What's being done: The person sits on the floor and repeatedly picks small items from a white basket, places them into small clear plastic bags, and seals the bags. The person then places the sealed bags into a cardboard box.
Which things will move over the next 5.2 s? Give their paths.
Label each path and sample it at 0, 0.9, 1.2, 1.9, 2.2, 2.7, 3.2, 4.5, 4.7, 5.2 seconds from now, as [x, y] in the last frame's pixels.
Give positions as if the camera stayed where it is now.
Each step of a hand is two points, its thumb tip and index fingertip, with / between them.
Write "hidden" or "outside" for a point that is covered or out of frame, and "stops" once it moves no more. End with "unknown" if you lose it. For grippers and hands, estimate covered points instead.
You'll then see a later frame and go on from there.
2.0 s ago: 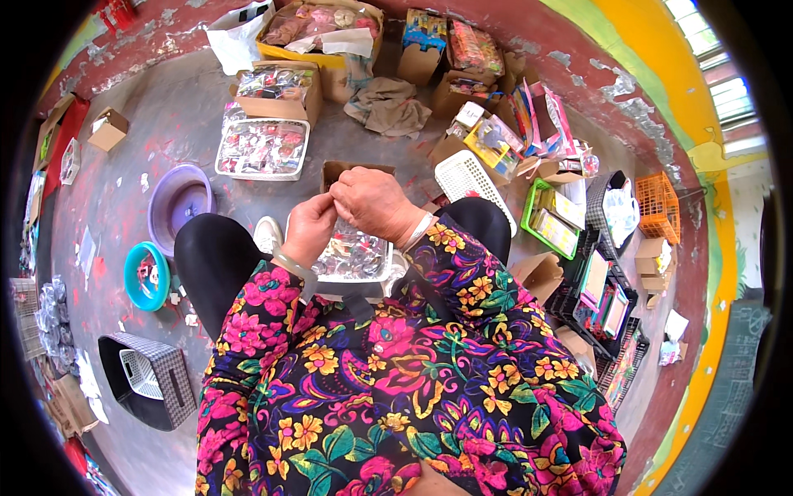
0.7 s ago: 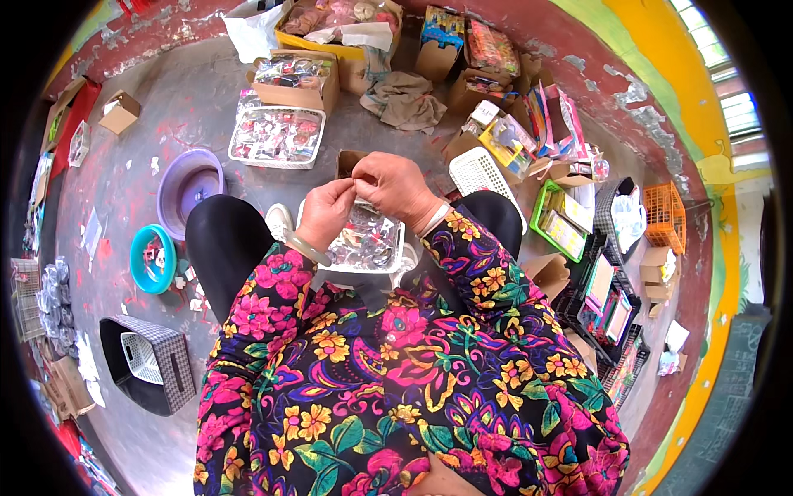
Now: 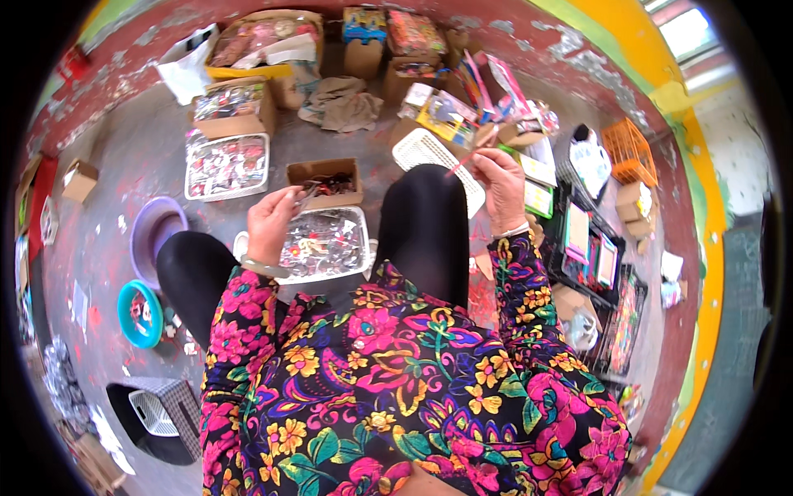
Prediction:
small clear plastic bag: [305, 195] [308, 210] [306, 208] [316, 204] [304, 197] [305, 200] [311, 215] [308, 212] [307, 210] [314, 205]
left hand: [291, 194]/[298, 188] [299, 198]/[307, 195] [297, 199]/[305, 195] [288, 191]/[303, 184] [276, 187]/[290, 181] [273, 190]/[290, 182] [271, 194]/[289, 188] [283, 194]/[298, 191] stops
right hand: [479, 157]/[476, 153] [475, 287]/[476, 276] [500, 235]/[480, 244] [322, 188]/[321, 188] [376, 130]/[365, 156] [538, 183]/[529, 194] [336, 215]/[325, 206] [509, 267]/[500, 269] [524, 213]/[512, 216] [319, 194]/[319, 190]

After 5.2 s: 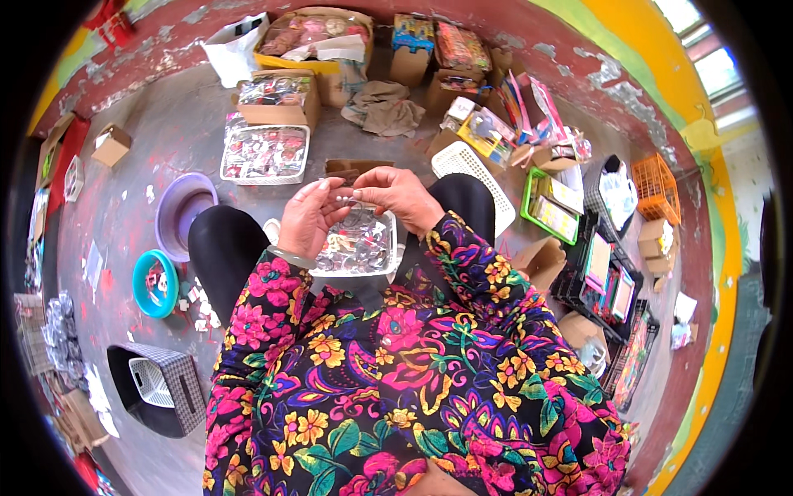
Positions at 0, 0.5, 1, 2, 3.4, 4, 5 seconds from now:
small clear plastic bag: [351, 202] [354, 211] [358, 211] [361, 215] [358, 214] [358, 204] [352, 218]
left hand: [323, 184]/[338, 181] [342, 195]/[347, 189] [338, 195]/[347, 192] [340, 199]/[350, 197] [342, 198]/[349, 196] [338, 195]/[343, 184] [338, 208]/[335, 204]
right hand: [358, 192]/[357, 188] [364, 188]/[363, 190] [367, 192]/[363, 188] [368, 196]/[362, 190] [363, 193]/[359, 193] [371, 189]/[369, 188] [367, 209]/[365, 208]

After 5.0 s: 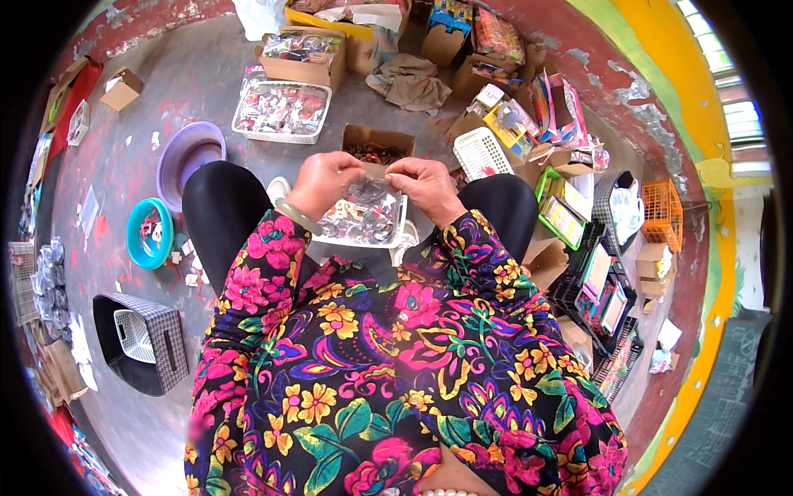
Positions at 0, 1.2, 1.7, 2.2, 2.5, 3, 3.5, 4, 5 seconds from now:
bundle of clear plastic bags with red edge: hidden hidden [491, 190] [491, 190] [487, 191] [454, 124] [361, 156] [355, 159] [363, 153]
left hand: [360, 173]/[357, 169] [325, 149]/[328, 145] [321, 161]/[323, 160] [324, 170]/[326, 172] [329, 172]/[331, 173] [360, 150]/[368, 143] [356, 163]/[358, 146] [351, 153]/[360, 156] [349, 150]/[365, 149]
right hand: [391, 179]/[388, 177] [546, 194]/[544, 185] [517, 275]/[517, 274] [501, 199]/[500, 199] [493, 197]/[493, 196] [469, 129]/[470, 126] [381, 148]/[381, 154] [365, 164]/[372, 152] [380, 149]/[373, 152]

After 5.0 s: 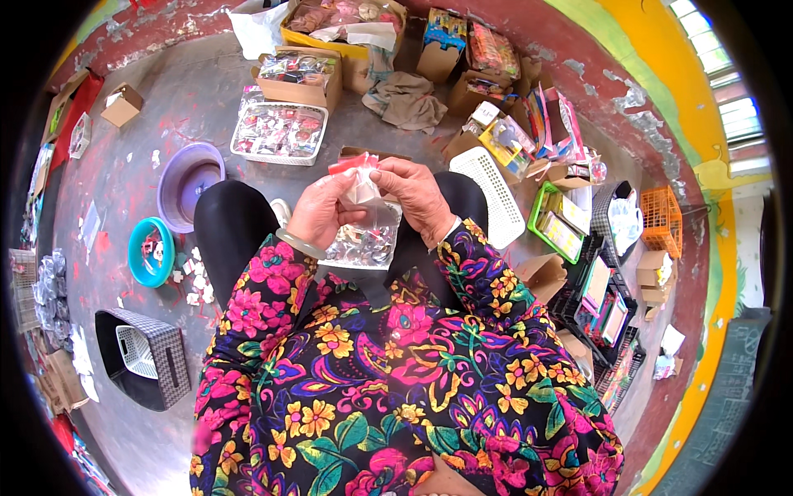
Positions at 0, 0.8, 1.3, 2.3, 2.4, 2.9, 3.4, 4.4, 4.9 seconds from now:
bundle of clear plastic bags with red edge: [359, 177] [352, 181] [359, 185] [350, 169] [351, 168] [349, 168] [350, 171] [376, 171] [383, 180]
left hand: [347, 174]/[362, 172] [334, 166]/[348, 166] [346, 171]/[358, 180] [337, 164]/[350, 168] [337, 162]/[351, 165] [320, 161]/[343, 161] [321, 161]/[343, 162] [366, 188]/[367, 184] [371, 193]/[376, 189]
right hand: [377, 173]/[370, 175] [388, 179]/[394, 179] [384, 171]/[384, 169] [374, 183]/[378, 177] [377, 182]/[379, 173] [380, 182]/[386, 176] [375, 181]/[374, 181] [393, 172]/[388, 167] [398, 186]/[392, 180]

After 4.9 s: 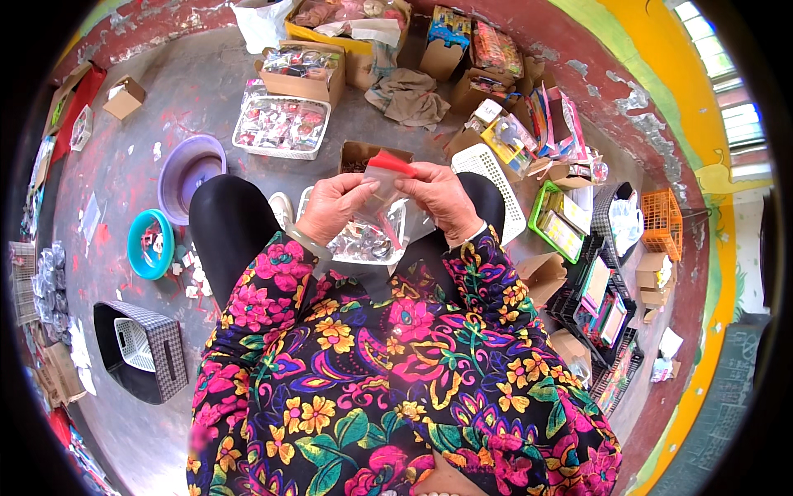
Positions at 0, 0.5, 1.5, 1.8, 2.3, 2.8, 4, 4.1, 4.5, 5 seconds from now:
bundle of clear plastic bags with red edge: [385, 177] [393, 168] [404, 206] [403, 214] [404, 218] [404, 229] [486, 201] [486, 201] hidden hidden
small clear plastic bag: [404, 222] [412, 207] [434, 253] [435, 255] [441, 257] [456, 268] hidden hidden [459, 147] [354, 177]
left hand: [373, 189]/[378, 186] [375, 189]/[379, 173] [381, 206]/[391, 202] [374, 197]/[391, 207] [378, 200]/[393, 207] [375, 200]/[398, 202] [361, 193]/[374, 198] [361, 193]/[374, 198] [361, 187]/[374, 189] [342, 177]/[350, 164]
right hand: [401, 183]/[394, 176] [425, 164]/[416, 156] [438, 200]/[432, 197] [434, 199]/[428, 198] [438, 201]/[430, 201] [445, 212]/[438, 212] [505, 216]/[503, 218] [508, 215]/[506, 217] [509, 148]/[488, 144] [379, 188]/[375, 182]

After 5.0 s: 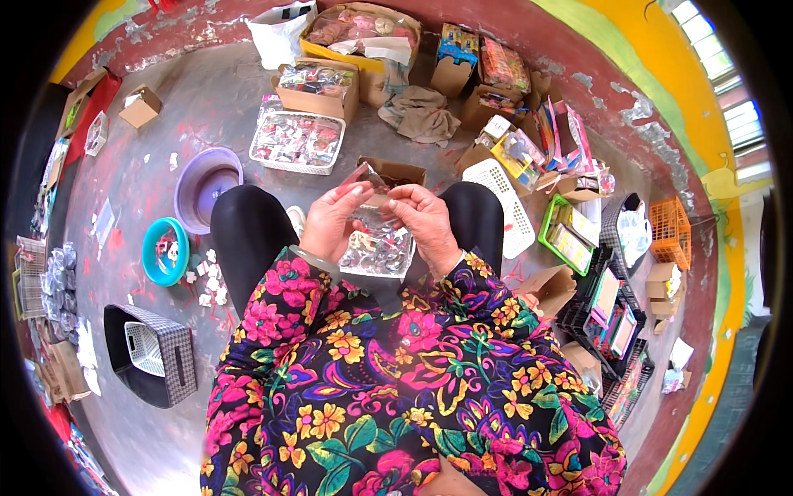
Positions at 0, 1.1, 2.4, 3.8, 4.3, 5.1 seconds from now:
small clear plastic bag: [369, 192] [378, 226] [393, 229] [394, 240] [391, 229] [377, 249]
left hand: [358, 192]/[365, 180] [377, 225]/[379, 222] [380, 220]/[382, 222] [390, 241]/[397, 230] [389, 231]/[390, 229] [385, 251]/[389, 247]
right hand: [393, 203]/[389, 197] [390, 228]/[390, 221] [406, 206]/[399, 208] [395, 233]/[398, 224] [391, 231]/[392, 214] [399, 181]/[398, 182]

